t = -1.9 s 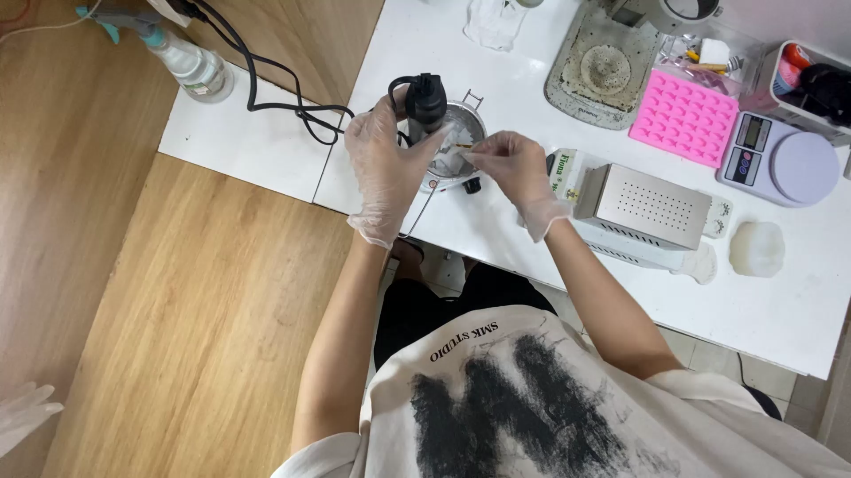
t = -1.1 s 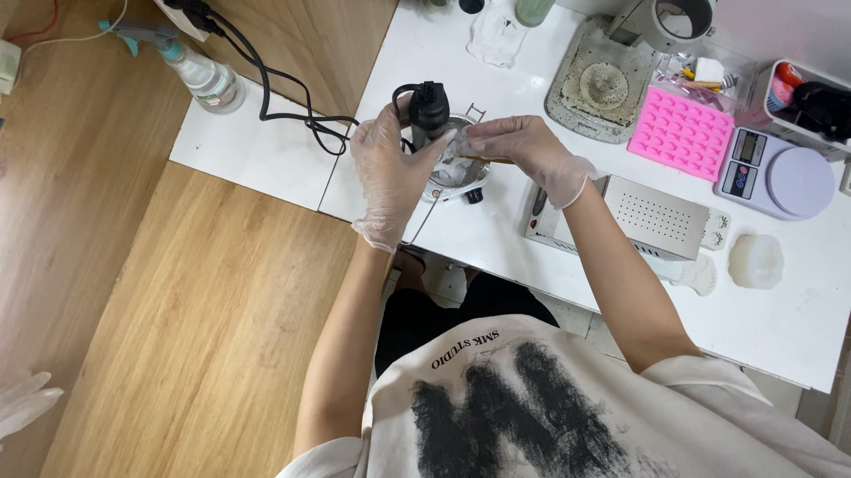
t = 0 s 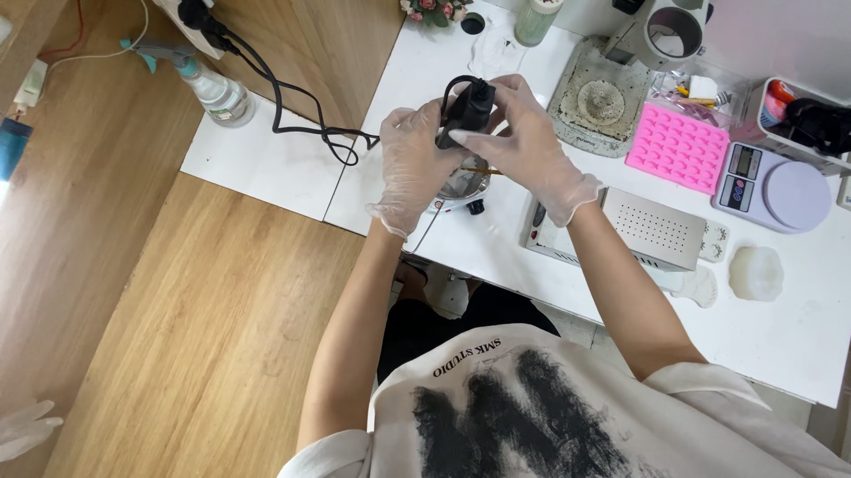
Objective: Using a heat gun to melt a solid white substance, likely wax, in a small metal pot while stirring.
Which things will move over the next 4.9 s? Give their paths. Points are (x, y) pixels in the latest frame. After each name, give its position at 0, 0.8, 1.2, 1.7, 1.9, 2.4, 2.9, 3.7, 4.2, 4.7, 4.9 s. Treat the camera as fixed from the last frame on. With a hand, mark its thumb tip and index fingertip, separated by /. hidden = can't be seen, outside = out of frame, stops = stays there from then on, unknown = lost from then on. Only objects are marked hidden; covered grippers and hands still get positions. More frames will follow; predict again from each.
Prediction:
black heat gun with red nozzle: (467, 113) (506, 119) (523, 125) (535, 129) (533, 131) (523, 138) (510, 142) (516, 143) (512, 144) (510, 152) (500, 150)
left hand: (469, 149)/(454, 109) (415, 197)/(394, 171) (412, 218)/(409, 220) (413, 226)/(420, 226) (422, 229)/(398, 205) (429, 241)/(407, 208) (431, 242)/(416, 214) stops
right hand: (462, 141)/(472, 93) (491, 113)/(513, 88) (514, 109)/(533, 99) (530, 109)/(554, 101) (526, 111)/(553, 99) (511, 124)/(539, 112) (500, 127)/(529, 116) (505, 129)/(533, 116) (500, 130)/(528, 119) (503, 132)/(530, 126) (495, 131)/(520, 126)

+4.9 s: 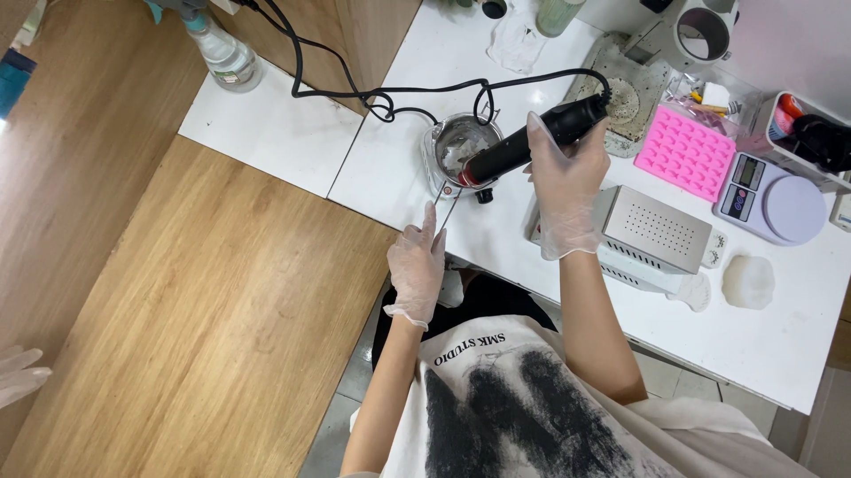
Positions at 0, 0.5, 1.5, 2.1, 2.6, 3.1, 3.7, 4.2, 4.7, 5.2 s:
black heat gun with red nozzle: (535, 141) (530, 144) (587, 132) (589, 163) stops
right hand: (532, 120)/(557, 118) (523, 123)/(553, 115) (583, 109)/(617, 101) (631, 136)/(629, 149) stops

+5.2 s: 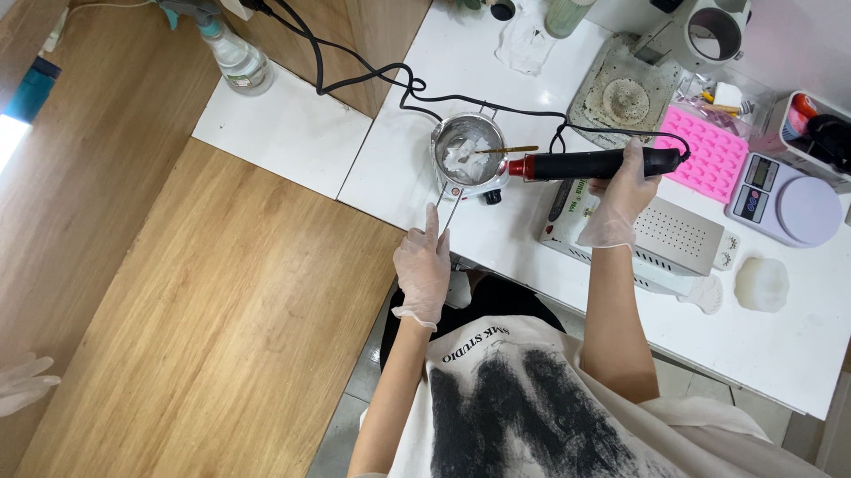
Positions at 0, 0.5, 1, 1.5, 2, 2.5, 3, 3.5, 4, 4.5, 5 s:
black heat gun with red nozzle: (594, 165) (596, 162) (593, 162) (594, 162) (592, 162) (591, 162) (589, 161) (588, 162) (589, 160) (610, 128) (574, 92)
right hand: (636, 139)/(635, 151) (638, 141)/(642, 152) (636, 143)/(636, 153) (635, 141)/(634, 151) (635, 141)/(634, 152) (633, 141)/(632, 151) (633, 141)/(633, 151) (630, 140)/(636, 149) (630, 136)/(639, 144) (636, 103)/(671, 98) (574, 69)/(591, 63)

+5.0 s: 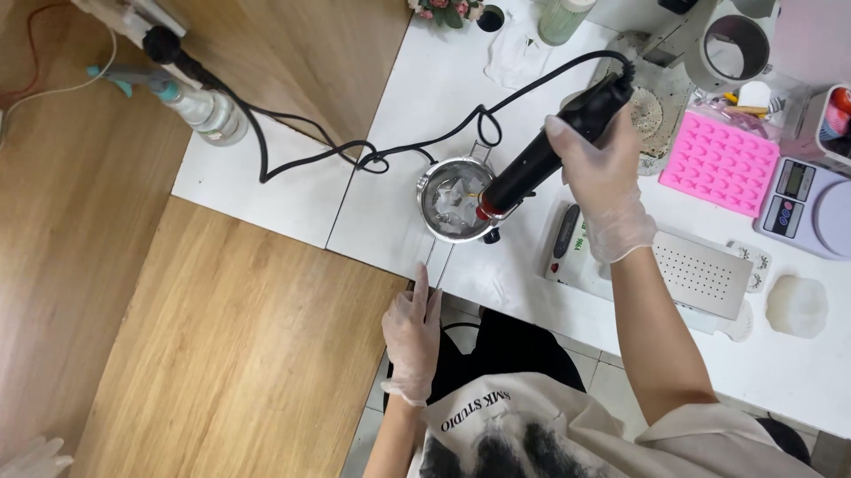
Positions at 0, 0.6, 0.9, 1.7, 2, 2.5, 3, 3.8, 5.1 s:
black heat gun with red nozzle: (553, 146) (516, 147) (512, 144) (505, 152) (505, 142) (480, 152) (496, 139) (543, 128) (568, 193)
thin golden stirring spoon: (475, 194) (475, 194) (475, 194) (475, 194) (475, 194) (475, 194) (475, 194) (475, 216) (484, 206)
left hand: (437, 293)/(421, 263) (436, 296)/(420, 259) (437, 295)/(422, 258) (435, 297)/(419, 260) (437, 295)/(422, 258) (437, 295)/(421, 263) (490, 283)/(475, 256) (505, 231)/(506, 231) (524, 217)/(531, 216)
right hand: (550, 123)/(572, 112) (506, 127)/(523, 120) (502, 124)/(519, 115) (490, 135)/(510, 122) (482, 134)/(507, 111) (454, 161)/(478, 111) (471, 146)/(498, 102) (525, 123)/(561, 91) (562, 180)/(598, 158)

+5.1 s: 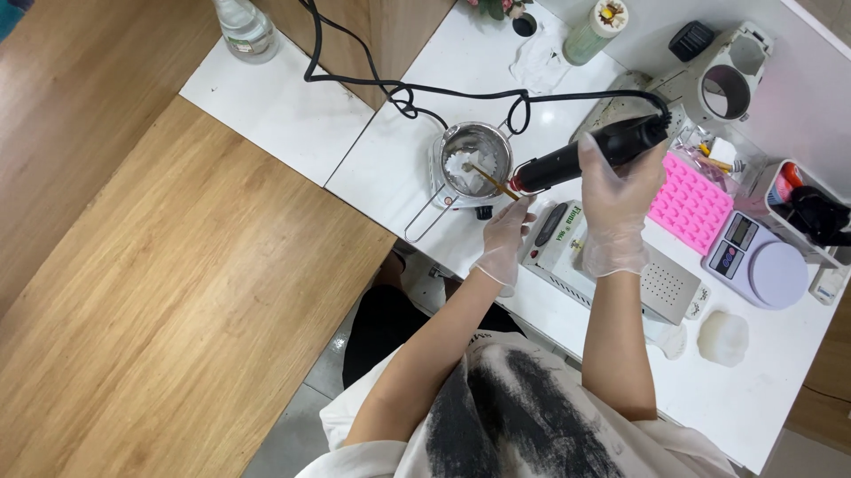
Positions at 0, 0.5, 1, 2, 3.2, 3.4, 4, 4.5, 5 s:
black heat gun with red nozzle: (589, 153) (584, 154) (579, 161) (577, 161) (539, 125) (538, 130) (546, 138) (547, 140) (552, 145)
left hand: (525, 200)/(531, 202) (512, 191)/(522, 194) (511, 190)/(520, 195) (510, 189)/(518, 195) (509, 191)/(519, 193) (510, 190)/(519, 195) (510, 190)/(519, 194) (508, 190)/(518, 194) (498, 188)/(517, 189)
right hand: (586, 139)/(621, 124) (579, 141)/(617, 125) (577, 147)/(613, 134) (573, 148)/(611, 133) (524, 109)/(555, 95) (523, 114)/(553, 97) (534, 119)/(567, 103) (536, 123)/(571, 107) (542, 127)/(574, 116)

